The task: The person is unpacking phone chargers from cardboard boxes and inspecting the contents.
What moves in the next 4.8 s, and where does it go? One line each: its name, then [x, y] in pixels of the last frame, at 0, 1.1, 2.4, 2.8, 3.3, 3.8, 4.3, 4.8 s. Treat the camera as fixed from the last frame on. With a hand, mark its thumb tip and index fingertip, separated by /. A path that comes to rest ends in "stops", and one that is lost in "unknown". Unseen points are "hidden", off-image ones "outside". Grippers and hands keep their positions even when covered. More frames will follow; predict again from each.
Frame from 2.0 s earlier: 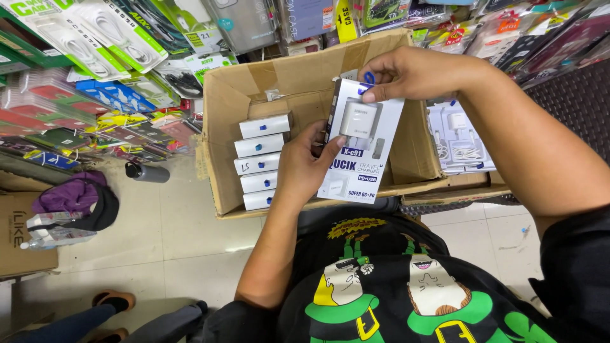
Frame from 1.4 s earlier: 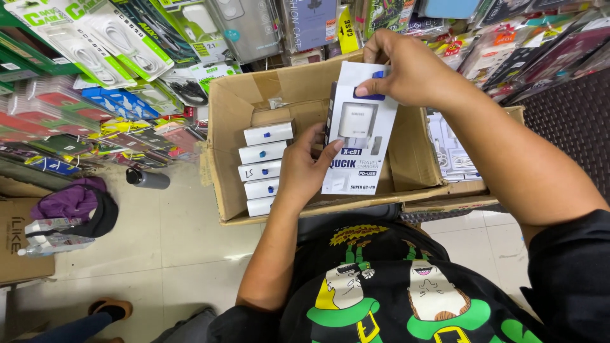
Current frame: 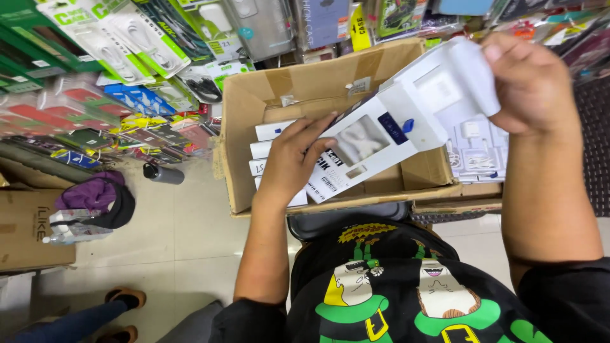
white and navy charger box: [360, 148] [322, 139] [563, 86] [508, 106] [484, 96] [455, 99] [452, 97] hidden
white tray with charger and cable: [440, 93] [487, 73] [553, 141] [516, 150] [488, 136] [452, 134] [450, 133] [451, 115]
left hand: [333, 143]/[332, 113] [295, 144]/[291, 122] [552, 158]/[517, 125] [523, 165]/[486, 140] [437, 142]/[431, 145] [445, 146]/[431, 141] [446, 144]/[429, 138] [568, 143]/[560, 125]
right hand: [491, 59]/[486, 72] [548, 63]/[536, 37] [597, 116]/[598, 96] [527, 166]/[526, 137] [500, 145]/[503, 121] [460, 141]/[468, 127] [460, 149]/[469, 131] [532, 97]/[529, 79]

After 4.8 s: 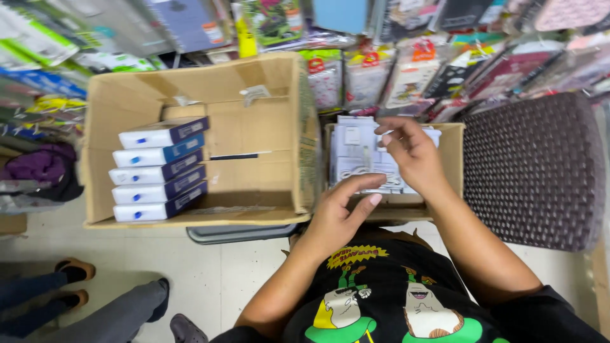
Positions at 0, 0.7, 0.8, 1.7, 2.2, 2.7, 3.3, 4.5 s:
white and navy charger box: [164, 132] [172, 128] [180, 129] [215, 135] [208, 133] [203, 127] [233, 155] [225, 201]
white tray with charger and cable: hidden hidden hidden hidden hidden hidden [196, 154] [316, 108]
left hand: [379, 198]/[381, 178] [56, 168]/[42, 149] [54, 167]/[42, 150] [151, 172]/[137, 138] [137, 164]/[117, 128] [130, 158]/[126, 135] [156, 170]/[151, 131] [155, 178]/[174, 164]
right hand: [383, 142]/[382, 123] [168, 142]/[135, 124] [174, 140]/[143, 121] [168, 179]/[136, 151] [169, 185]/[138, 169] [173, 177]/[168, 161] [213, 159]/[216, 159] [343, 84]/[337, 73]

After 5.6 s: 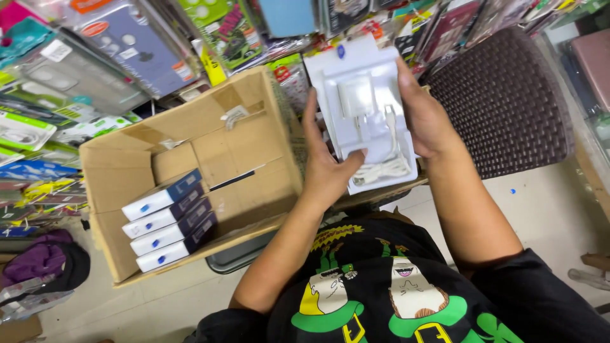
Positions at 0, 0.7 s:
white and navy charger box: [343, 53] [383, 89]
white tray with charger and cable: [370, 126] [392, 128]
left hand: [364, 151]/[314, 90] [366, 146]/[344, 129]
right hand: [397, 78]/[388, 47] [405, 136]/[406, 108]

